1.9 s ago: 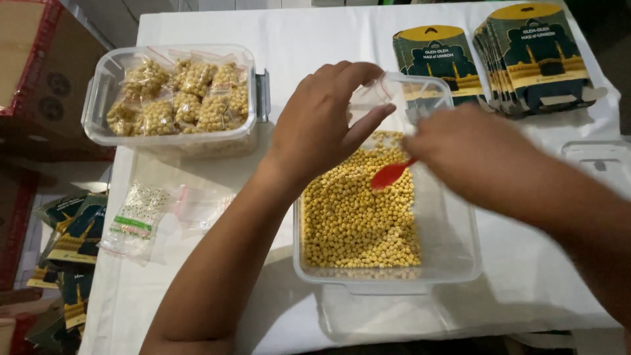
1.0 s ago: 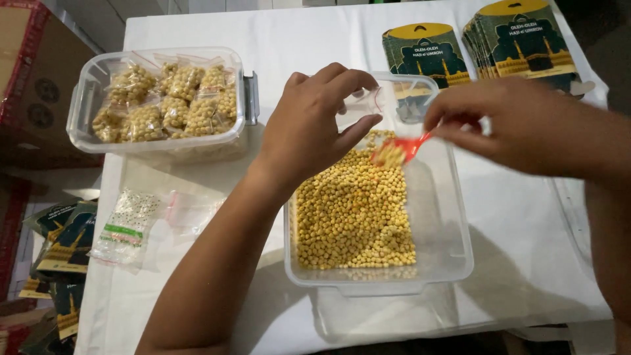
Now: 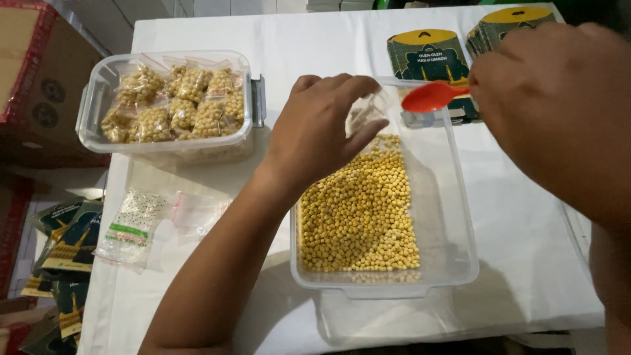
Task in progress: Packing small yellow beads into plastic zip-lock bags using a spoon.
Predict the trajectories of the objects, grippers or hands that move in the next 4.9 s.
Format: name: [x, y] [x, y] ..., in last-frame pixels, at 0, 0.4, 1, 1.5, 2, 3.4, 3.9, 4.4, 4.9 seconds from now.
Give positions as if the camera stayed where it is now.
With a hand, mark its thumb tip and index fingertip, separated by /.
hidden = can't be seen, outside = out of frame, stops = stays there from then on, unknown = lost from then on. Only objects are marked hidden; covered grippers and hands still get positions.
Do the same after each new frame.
red plastic spoon: [449, 93] [356, 192] [379, 205] [455, 93] [449, 97] [447, 130] [447, 93] [378, 180] [351, 225]
small clear zip-lock bag: [367, 110] [367, 108] [365, 101] [372, 112] [373, 117] [371, 111] [376, 115] [370, 94] [365, 80]
left hand: [389, 123]/[380, 93] [384, 115]/[373, 88] [386, 110]/[375, 83] [395, 127]/[386, 94] [393, 133]/[383, 96] [393, 123]/[384, 94] [397, 132]/[388, 95] [384, 104]/[371, 81] [379, 93]/[364, 67]
right hand: [476, 93]/[481, 102] [397, 185]/[365, 182] [393, 197]/[407, 204] [478, 86]/[486, 80] [479, 83]/[498, 99] [471, 124]/[474, 122] [469, 79]/[500, 96] [403, 168]/[404, 184] [373, 215]/[377, 224]

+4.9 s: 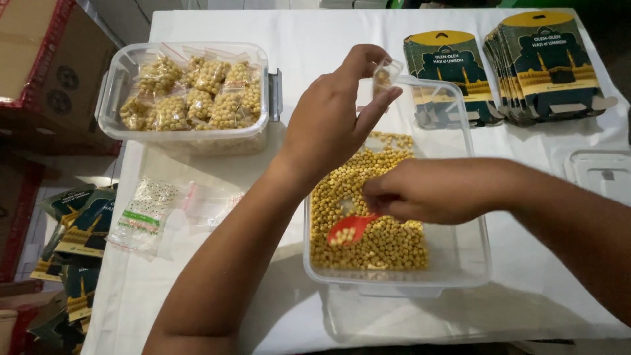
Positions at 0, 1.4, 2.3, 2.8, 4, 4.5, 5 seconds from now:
red plastic spoon: [361, 223] [473, 96] [391, 205] [476, 93] [381, 213] stops
small clear zip-lock bag: [385, 78] [390, 99] [381, 95] [386, 110] [387, 100] [394, 98] [393, 96]
left hand: [399, 91]/[384, 65] [411, 111]/[398, 83] [408, 101]/[395, 74] [412, 124]/[402, 96] [412, 117]/[379, 91] [393, 81]/[383, 81] [396, 85]/[385, 85]
right hand: [384, 214]/[388, 223] [501, 90]/[500, 105] [410, 197]/[413, 208] [502, 88]/[497, 82] [412, 157]/[403, 161] [418, 78]/[418, 82] [397, 93]/[401, 86]

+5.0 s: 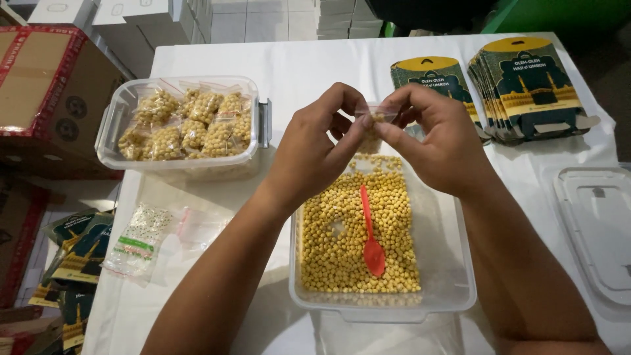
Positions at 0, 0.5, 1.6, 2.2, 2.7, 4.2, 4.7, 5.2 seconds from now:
small clear zip-lock bag: [373, 128] [370, 128] [364, 138] [372, 131] [377, 140] [178, 129] hidden hidden
left hand: [373, 120]/[364, 119] [369, 131]/[364, 124] [371, 114]/[366, 129] [369, 115]/[364, 117] [378, 129]/[372, 126] [198, 130]/[179, 89] [206, 258]/[208, 241] [198, 256]/[198, 249]
right hand: [377, 126]/[381, 118] [375, 125]/[377, 124] [378, 125]/[381, 127] [389, 116]/[393, 117] [383, 127]/[386, 128] [366, 155]/[375, 150] [362, 158]/[371, 150] [362, 165]/[371, 158]

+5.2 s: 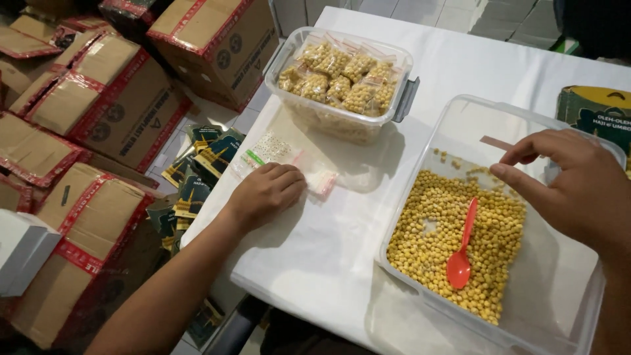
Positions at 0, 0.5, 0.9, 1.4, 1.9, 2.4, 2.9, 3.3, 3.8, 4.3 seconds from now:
small clear zip-lock bag: hidden [316, 162] [483, 139] [314, 179] [333, 146] [535, 143] [547, 139] [559, 154] [553, 154] [566, 150]
left hand: [301, 188]/[303, 183] [312, 168]/[306, 170] [453, 139]/[452, 133] [306, 176]/[301, 181] [337, 145]/[339, 142] [530, 147]/[523, 145] [562, 144]/[531, 129] [569, 153]/[528, 160] [542, 153]/[532, 152] [548, 160]/[597, 123]
right hand: [495, 170]/[507, 167] [498, 170]/[508, 167] [525, 164]/[530, 152] [496, 173]/[508, 163] [503, 177]/[512, 167] [533, 160]/[535, 153] [546, 142]/[560, 152] [538, 156]/[543, 160] [565, 148]/[565, 159] [565, 142]/[577, 147]

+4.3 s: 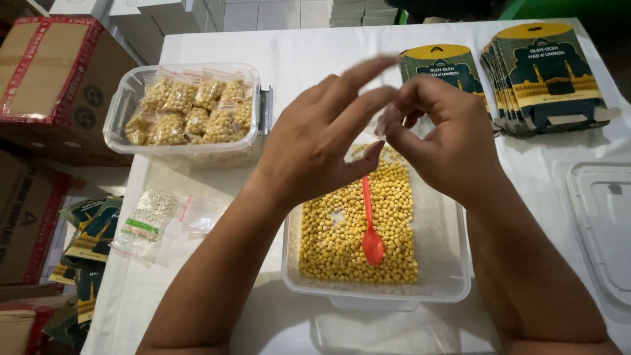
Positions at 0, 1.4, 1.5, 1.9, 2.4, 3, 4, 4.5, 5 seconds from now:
red plastic spoon: [370, 226] [359, 208] [367, 190] [370, 257] [389, 202] [444, 128] [412, 136] [430, 118] [341, 226]
small clear zip-lock bag: [386, 124] [370, 104] [369, 104] [372, 107] [365, 115] [376, 132] [375, 143] [371, 133] [361, 103]
left hand: [378, 137]/[390, 99] [378, 124]/[370, 87] [377, 124]/[369, 87] [377, 127]/[371, 89] [378, 137]/[371, 99] [386, 156]/[387, 117] [396, 163]/[392, 125] [388, 141]/[385, 122] [372, 111]/[370, 98]
right hand: [382, 118]/[393, 119] [381, 165]/[377, 162] [388, 172]/[371, 168] [395, 241]/[396, 251] [402, 196]/[410, 204] [465, 124]/[470, 122] [444, 137]/[462, 147] [486, 131]/[488, 153] [368, 225]/[353, 220]

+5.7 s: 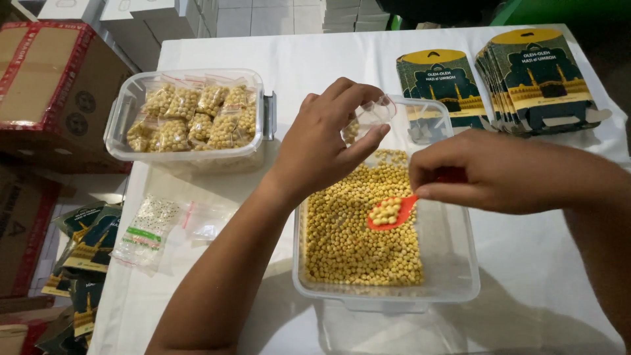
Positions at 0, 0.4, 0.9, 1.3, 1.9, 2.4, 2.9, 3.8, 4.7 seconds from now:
red plastic spoon: [406, 203] [461, 135] [462, 137] [455, 133] [371, 251] [400, 209] [465, 127] [472, 118] [397, 215]
small clear zip-lock bag: [369, 119] [380, 139] [383, 156] [383, 152] [377, 107] [371, 111] [386, 138] [383, 136] [376, 101]
left hand: [385, 126]/[384, 104] [397, 154]/[390, 127] [403, 173]/[397, 139] [401, 165]/[397, 137] [384, 119]/[378, 97] [384, 121]/[378, 100] [403, 154]/[394, 124] [401, 149]/[393, 122] [387, 118]/[381, 95]
right hand: [417, 200]/[431, 206] [481, 128]/[490, 131] [483, 126]/[492, 128] [476, 124]/[487, 132] [403, 238]/[400, 245] [412, 204]/[422, 212] [486, 119]/[487, 118] [491, 114]/[503, 123] [408, 208]/[411, 214]

